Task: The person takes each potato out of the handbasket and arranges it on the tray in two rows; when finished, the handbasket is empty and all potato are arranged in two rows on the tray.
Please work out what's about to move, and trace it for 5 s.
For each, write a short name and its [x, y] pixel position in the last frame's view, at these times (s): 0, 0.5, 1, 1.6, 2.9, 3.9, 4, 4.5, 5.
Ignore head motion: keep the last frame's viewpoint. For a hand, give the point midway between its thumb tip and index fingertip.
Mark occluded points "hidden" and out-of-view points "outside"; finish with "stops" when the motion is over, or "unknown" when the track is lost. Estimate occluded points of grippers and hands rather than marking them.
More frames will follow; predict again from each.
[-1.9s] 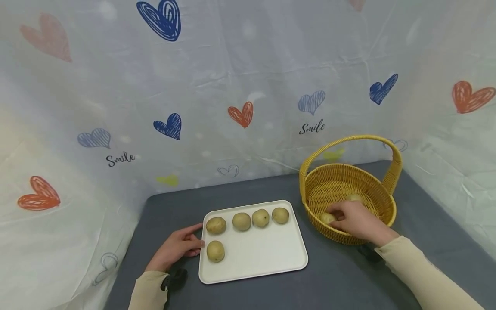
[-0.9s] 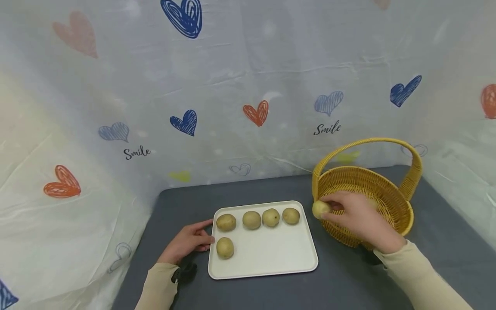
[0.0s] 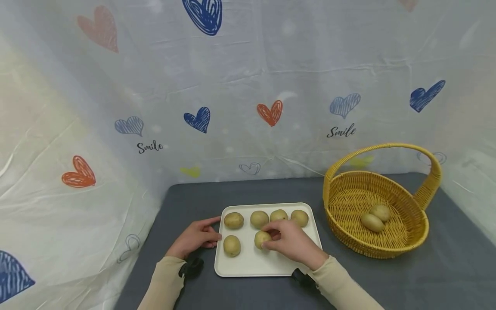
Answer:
right hand: [259, 240] [256, 243] [256, 245] [255, 244] [302, 231] [379, 200] [378, 200] [378, 206] [377, 212]

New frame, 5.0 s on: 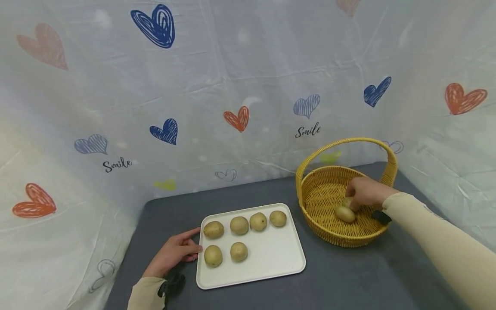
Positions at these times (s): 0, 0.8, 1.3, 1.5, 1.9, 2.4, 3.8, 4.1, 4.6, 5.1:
yellow-brown potato: [350, 203] [325, 197] [285, 221] [276, 228] [263, 240] [260, 244] stops
right hand: [348, 204] [320, 197] [281, 222] [272, 228] [259, 241] stops

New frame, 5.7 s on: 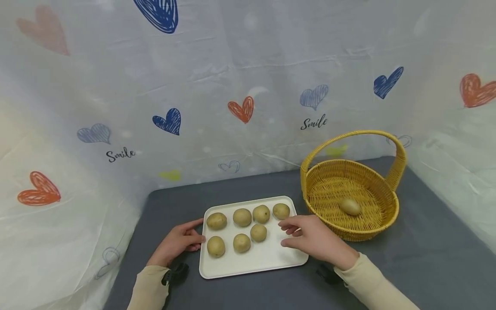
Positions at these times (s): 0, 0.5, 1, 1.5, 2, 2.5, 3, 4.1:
yellow-brown potato: [350, 207] [350, 207] [350, 207] [349, 206] [347, 206] [322, 203] [289, 221] [285, 236]
right hand: [279, 234] [343, 209] [350, 207] [347, 207] [343, 205] [319, 205] [287, 222] [283, 236]

